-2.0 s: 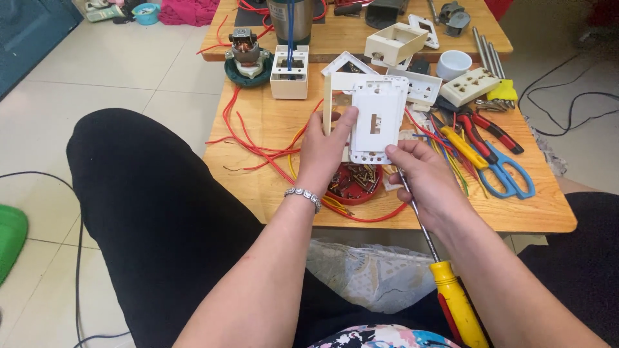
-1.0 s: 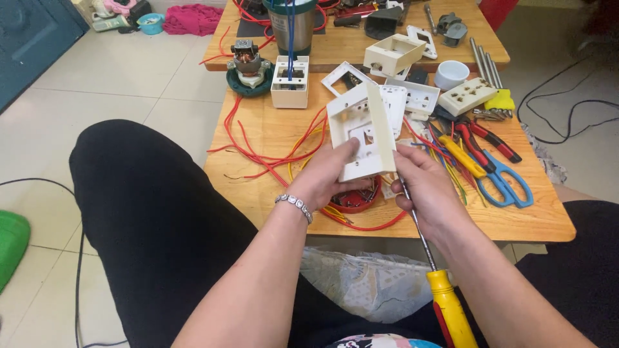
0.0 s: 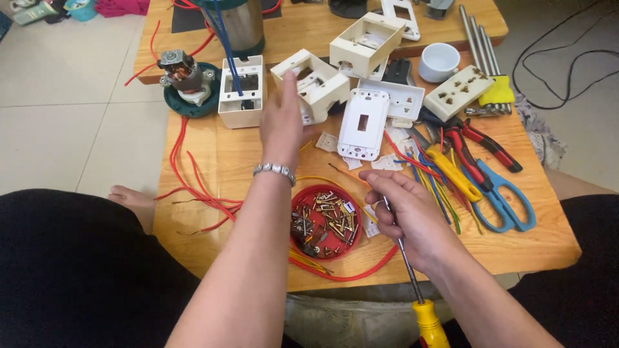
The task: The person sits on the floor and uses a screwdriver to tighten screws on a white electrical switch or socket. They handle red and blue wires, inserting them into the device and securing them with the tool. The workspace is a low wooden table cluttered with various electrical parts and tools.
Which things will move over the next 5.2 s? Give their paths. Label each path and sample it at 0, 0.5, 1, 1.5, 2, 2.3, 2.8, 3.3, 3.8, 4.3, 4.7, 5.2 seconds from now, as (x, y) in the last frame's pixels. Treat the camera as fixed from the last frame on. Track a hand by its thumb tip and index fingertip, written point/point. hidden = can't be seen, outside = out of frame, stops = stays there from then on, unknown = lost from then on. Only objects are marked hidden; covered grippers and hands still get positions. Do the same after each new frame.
large yellow and red screwdriver: (422, 305) (416, 305) (415, 293) (409, 273) (410, 255) (400, 261) (423, 158) (443, 178) (417, 175) stops
empty cream mounting box: (311, 84) (324, 97) (324, 97) (324, 97) (324, 97) (324, 97) (324, 97) (324, 97) (324, 97) (353, 84) (381, 59) (307, 52)
cream socket box with blue wires: (242, 91) (238, 86) (241, 72) (270, 95) (280, 90) (283, 95) (287, 107) (273, 114) (284, 102) (291, 93) stops
white socket cover frame: hidden hidden hidden (288, 91) (289, 88) (292, 91) (305, 103) (288, 109) (304, 101) (317, 96) (316, 100) (309, 95)
white switch plate with slot: (309, 104) (303, 119) (303, 119) (303, 119) (303, 119) (303, 119) (303, 119) (303, 119) (303, 119) (348, 113) (388, 29) (340, 60)
thin white plastic frame: (328, 91) (328, 91) (328, 91) (328, 91) (328, 91) (328, 91) (328, 91) (328, 91) (328, 91) (328, 91) (357, 90) (343, 85)
left hand: (299, 61)/(292, 88) (255, 120)/(244, 108) (262, 104)/(246, 95) (262, 97)/(253, 116) (242, 101)/(277, 114) (246, 105)/(287, 110) (288, 114)/(274, 116) (282, 107)/(262, 129) (303, 118)/(272, 119) (313, 108)/(271, 120) (315, 108)/(273, 122) (309, 108)/(271, 124)
right hand: (372, 176)/(362, 172) (368, 179)/(359, 182) (367, 184)/(359, 191) (367, 208)/(362, 197) (393, 189)/(388, 182) (381, 208)/(369, 206) (399, 149)/(398, 140) (405, 143)/(409, 135) (373, 105)/(398, 112) (368, 106)/(390, 101) (389, 69)/(415, 80) (409, 144)/(408, 138)

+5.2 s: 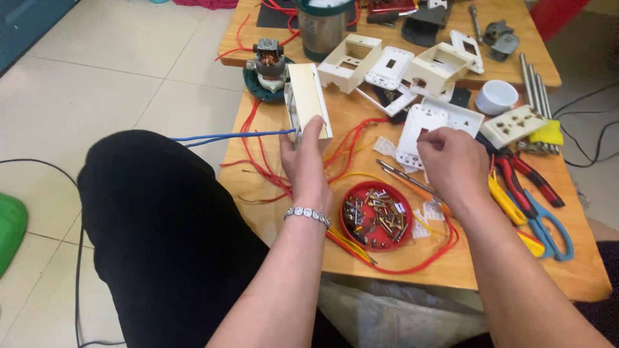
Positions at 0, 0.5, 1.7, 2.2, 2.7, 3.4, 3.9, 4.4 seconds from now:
cream socket box with blue wires: (308, 103) (318, 109) (307, 106) (310, 104) (311, 105) (312, 104) (317, 107) (326, 112)
white socket cover frame: (323, 101) (331, 106) (329, 100) (336, 99) (336, 101) (339, 98) (345, 104) (349, 110)
small orange tester screwdriver: (424, 194) (404, 169) (357, 189) (351, 187) (346, 187) (358, 190) (358, 193) (381, 190)
left hand: (323, 114)/(284, 130) (326, 119)/(309, 126) (337, 129)/(291, 111) (342, 132)/(294, 107) (344, 135)/(296, 110) (345, 134)/(298, 104) (345, 139)/(301, 104) (341, 142)/(314, 108)
right hand: (423, 148)/(422, 141) (411, 164)/(414, 158) (350, 155)/(351, 137) (349, 157)/(352, 138) (349, 156)/(353, 136) (351, 156)/(353, 138) (350, 160)/(354, 142) (364, 167)/(356, 146)

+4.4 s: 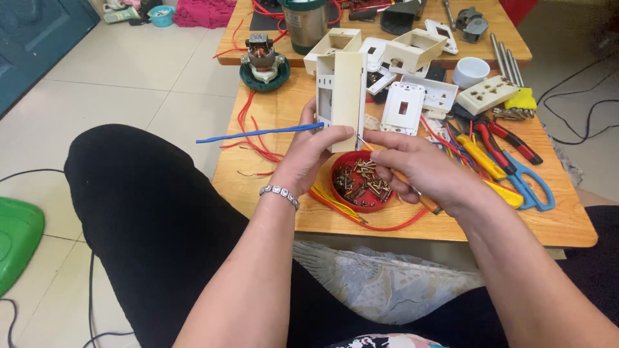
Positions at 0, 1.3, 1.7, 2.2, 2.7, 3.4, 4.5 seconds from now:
cream socket box with blue wires: (340, 100) (361, 108) (361, 112) (368, 109) (363, 116) (373, 108) (317, 97)
white socket cover frame: (364, 99) (384, 114) (382, 119) (396, 116) (385, 126) (402, 110) (373, 54)
small orange tester screwdriver: (400, 175) (404, 146) (419, 148) (414, 155) (416, 156) (427, 156) (417, 113)
left hand: (354, 130)/(327, 95) (373, 143)/(340, 98) (372, 145)/(344, 103) (377, 153)/(345, 103) (368, 151)/(343, 107) (381, 150)/(348, 97) (319, 96)/(302, 108)
right hand: (377, 156)/(369, 135) (390, 108)/(399, 89) (398, 111)/(393, 89) (399, 116)/(406, 99) (397, 122)/(399, 103) (401, 106)/(396, 96) (402, 79)/(410, 78)

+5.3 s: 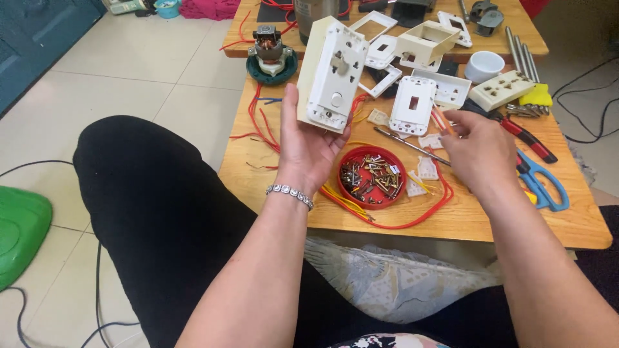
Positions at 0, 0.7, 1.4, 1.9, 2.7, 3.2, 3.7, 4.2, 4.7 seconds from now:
large yellow and red screwdriver: (445, 161) (445, 161) (453, 185) (413, 207) (412, 211) (413, 210) (411, 230) (424, 244) (418, 262)
cream socket box with blue wires: (331, 75) (343, 86) (329, 101) (340, 98) (355, 88) (354, 91) (364, 98) (382, 110) (394, 119)
small orange tester screwdriver: (447, 124) (459, 158) stops
left hand: (288, 87)/(329, 88) (315, 92)/(320, 88) (283, 95)/(315, 105) (305, 96)/(328, 101) (320, 87)/(335, 90) (320, 89)/(334, 91) (331, 98)/(341, 98) (351, 108)/(364, 111) (362, 115)/(375, 119)
right hand: (448, 137)/(450, 118) (452, 169)/(465, 167) (466, 193)/(458, 185) (420, 226)/(410, 210) (440, 207)/(394, 214) (425, 206)/(410, 241) (416, 238)/(411, 249) (408, 253)/(409, 247) (408, 239)/(402, 245)

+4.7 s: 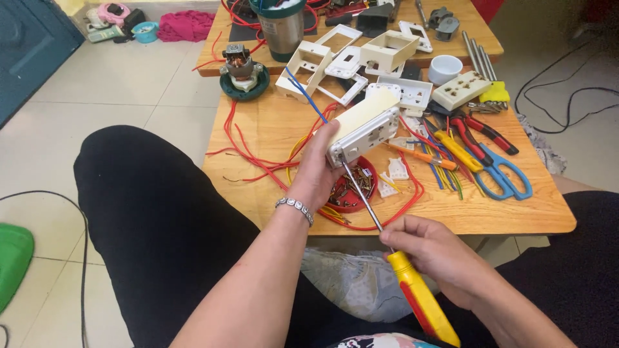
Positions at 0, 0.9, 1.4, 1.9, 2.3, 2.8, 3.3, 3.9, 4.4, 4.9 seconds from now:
large yellow and red screwdriver: (398, 259) (404, 261) (402, 261) (405, 252) (400, 258) (388, 223) (394, 218) (402, 216) (409, 218) (408, 219)
cream socket box with blue wires: (364, 126) (366, 128) (368, 129) (362, 122) (367, 127) (330, 109) (334, 109) (338, 111) (342, 115) (343, 115)
left hand: (332, 124)/(347, 127) (334, 124)/(347, 126) (337, 126)/(351, 130) (334, 112)/(341, 121) (336, 124)/(349, 129) (299, 112)/(311, 110) (304, 111)/(317, 111) (314, 102)/(317, 113) (319, 105)/(322, 116) (319, 106)/(324, 117)
right hand: (387, 238)/(382, 245) (387, 222)/(369, 232) (384, 225)/(370, 236) (375, 215)/(376, 224) (382, 252)/(373, 251) (408, 217)/(385, 226) (407, 246)/(391, 218) (416, 228)/(410, 233) (411, 245)/(415, 223) (414, 234)/(413, 220)

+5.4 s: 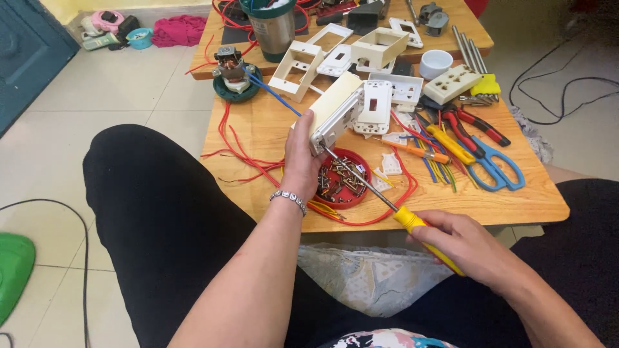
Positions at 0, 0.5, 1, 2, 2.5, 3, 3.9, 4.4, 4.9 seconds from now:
large yellow and red screwdriver: (402, 216) (408, 211) (410, 210) (405, 212) (409, 210) (403, 216) (403, 207) (401, 203) (401, 199)
right hand: (418, 231)/(406, 232) (419, 238)/(411, 208) (416, 236)/(407, 203) (413, 219)/(405, 219) (402, 221)/(404, 206) (390, 206)/(390, 211) (372, 187)/(376, 188) (367, 176)/(368, 188) (366, 173)/(362, 182)

